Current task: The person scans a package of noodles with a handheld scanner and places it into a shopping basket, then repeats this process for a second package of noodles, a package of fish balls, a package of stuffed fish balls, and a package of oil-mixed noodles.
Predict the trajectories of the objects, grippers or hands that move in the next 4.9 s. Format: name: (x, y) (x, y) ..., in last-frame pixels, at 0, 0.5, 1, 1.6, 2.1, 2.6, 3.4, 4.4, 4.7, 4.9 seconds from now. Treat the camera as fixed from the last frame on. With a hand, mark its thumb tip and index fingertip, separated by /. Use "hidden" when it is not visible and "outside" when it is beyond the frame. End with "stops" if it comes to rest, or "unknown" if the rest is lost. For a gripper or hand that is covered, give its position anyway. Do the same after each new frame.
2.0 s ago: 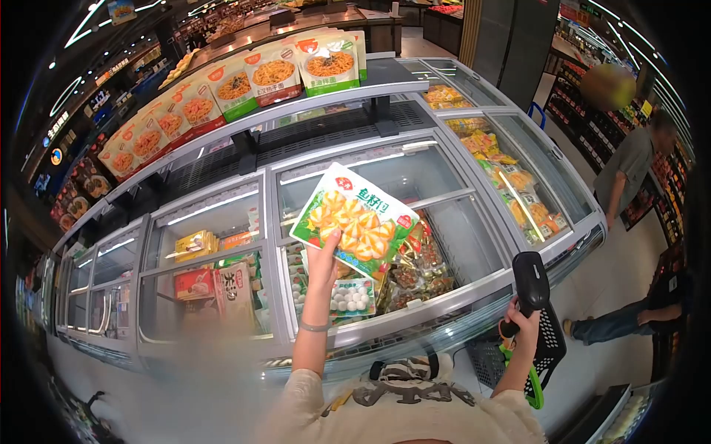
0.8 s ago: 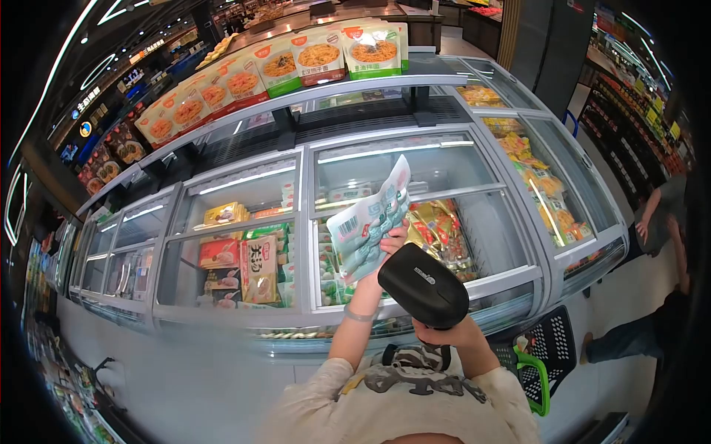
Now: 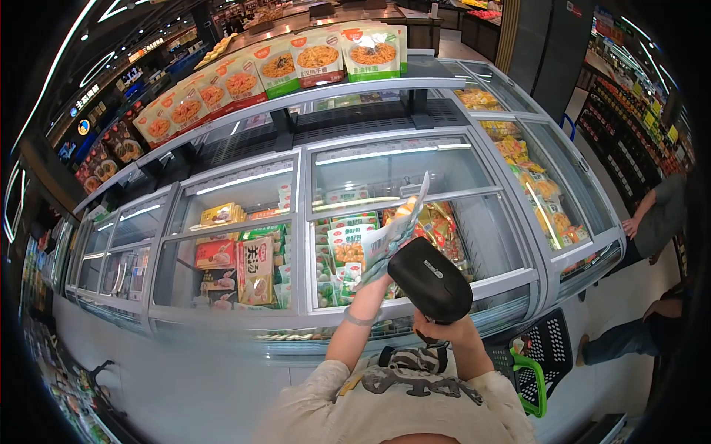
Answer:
green and white bag of orange stuffed fish balls: (391, 233) (381, 246) (427, 267) (354, 250) (358, 245) (352, 242) stops
green and white bag of white fish balls: (348, 290) (348, 290) (348, 290) (348, 290) (348, 290) (368, 243) (287, 132) (293, 279) (322, 272) (332, 265)
black and orange handheld scanner: (430, 285) (474, 257) (497, 256) (460, 249) (463, 242) (461, 243) (475, 268) (402, 311) (384, 313) (386, 308)
left hand: (384, 233)/(403, 229) (352, 260)/(337, 251) (373, 271)/(387, 264) (348, 252)/(347, 249) (346, 247)/(344, 239) (356, 270)/(348, 277) (321, 215)/(328, 209) (357, 230)/(373, 237) (367, 233)/(382, 239) (372, 234)/(387, 240)
right hand: (420, 328)/(417, 305) (443, 273)/(461, 248) (474, 272)/(482, 254) (450, 256)/(456, 249) (455, 249)/(459, 245) (451, 253)/(455, 247) (462, 281)/(466, 266) (394, 358)/(386, 334) (380, 360)/(371, 337) (381, 356)/(376, 336)

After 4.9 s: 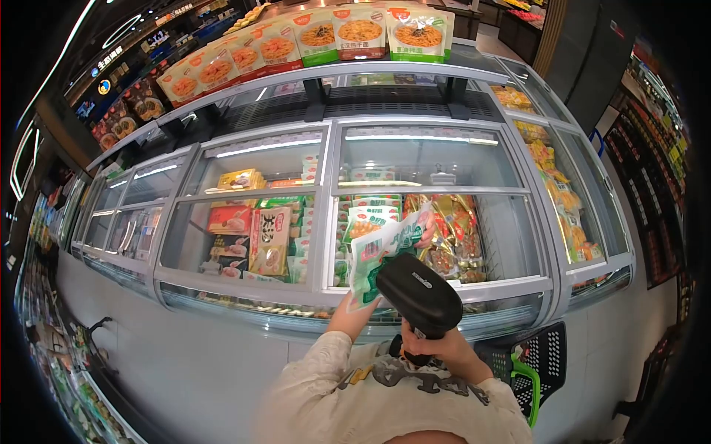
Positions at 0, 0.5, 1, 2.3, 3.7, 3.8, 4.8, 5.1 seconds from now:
green and white bag of white fish balls: (384, 250) (381, 240) (374, 257) (374, 261) (374, 261) (374, 261) hidden hidden
black and orange handheld scanner: (420, 300) (506, 266) (501, 245) (534, 271) (553, 411) (550, 405) (574, 388) (590, 376)
sliding glass freezer lid: (428, 161) (428, 161) (428, 161) (433, 199) (421, 227) (427, 221) stops
black wheeled shopping basket with green handle: (530, 361) (530, 361) (530, 361) (530, 361) (530, 361) (530, 361) (561, 360) (573, 353)
left hand: (411, 218)/(424, 227) (363, 214)/(365, 214) (351, 238)/(350, 240) (453, 229)/(444, 208) (484, 310)/(487, 290) (517, 345)/(525, 326) (558, 383)/(566, 379) (576, 369)/(583, 365)
right hand: (409, 350)/(405, 328) (492, 293)/(493, 269) (492, 265)/(491, 249) (519, 288)/(523, 273) (541, 409)/(552, 410) (539, 404)/(547, 406) (565, 390)/(570, 387) (582, 377)/(585, 375)

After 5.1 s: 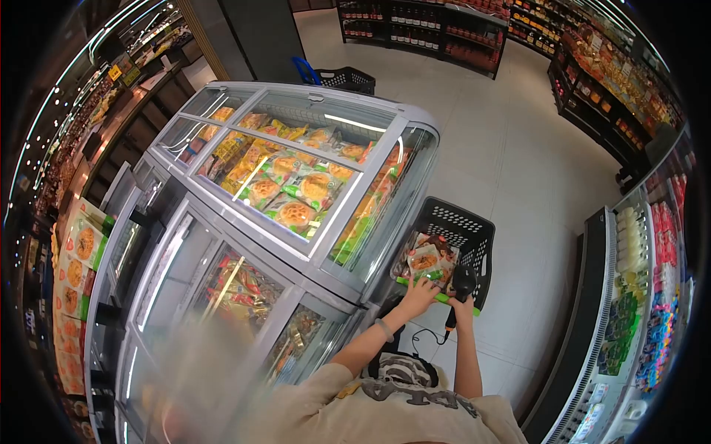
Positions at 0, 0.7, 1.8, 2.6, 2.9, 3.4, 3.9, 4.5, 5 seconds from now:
black and orange handheld scanner: (462, 285) (491, 192) (495, 103) (471, 64) (456, 56) (432, 46) (408, 41) (382, 37) (359, 36)
black wheeled shopping basket with green handle: (446, 252) (469, 192) (472, 122) (449, 86) (435, 78) (414, 69) (393, 63) (370, 58) (350, 58)
left hand: (434, 300)/(437, 289) (470, 206)/(472, 196) (488, 115)/(485, 109) (466, 75)/(463, 72) (457, 64)/(451, 66) (435, 54)/(430, 56) (412, 46)/(407, 48) (387, 39)/(383, 41) (366, 38)/(362, 41)
right hand: (450, 301)/(455, 290) (481, 203)/(484, 198) (493, 109)/(494, 109) (471, 67)/(470, 67) (457, 59)/(456, 60) (434, 47)/(436, 50) (409, 43)/(410, 45) (383, 38)/(385, 40) (361, 37)/(363, 40)

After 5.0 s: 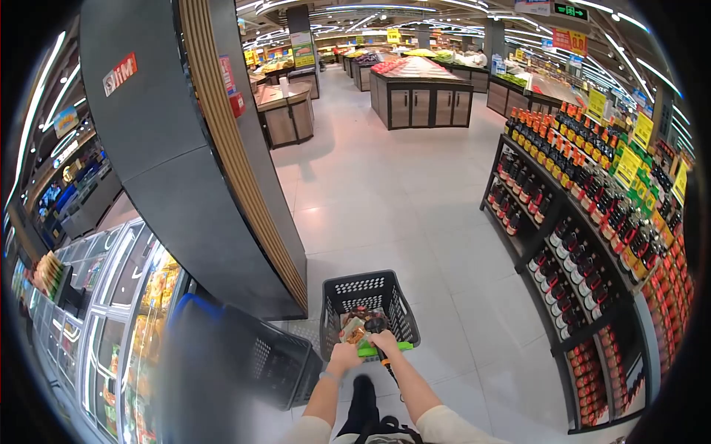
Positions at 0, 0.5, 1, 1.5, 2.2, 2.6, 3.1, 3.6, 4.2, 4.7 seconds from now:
black and orange handheld scanner: (377, 326) (360, 264) (346, 218) (336, 184) (321, 156) (313, 140) (294, 143) (271, 146) (243, 158) (222, 166)
black wheeled shopping basket with green handle: (366, 314) (352, 252) (340, 210) (332, 180) (312, 154) (299, 145) (284, 147) (263, 150) (236, 160) (217, 166)
left hand: (364, 359)/(356, 354) (352, 288)/(342, 288) (339, 237)/(331, 237) (330, 200)/(324, 201) (315, 162)/(312, 164) (312, 150)/(309, 153) (300, 146)/(298, 149) (279, 148)/(278, 152) (249, 158)/(248, 161) (228, 164)/(226, 167)
right hand: (368, 340)/(373, 343) (356, 273)/(360, 276) (342, 224)/(347, 225) (332, 188)/(336, 193) (319, 159)/(322, 160) (311, 143)/(313, 144) (296, 144)/(297, 146) (274, 147)/(276, 148) (246, 159)/(248, 160) (224, 166)/(226, 168)

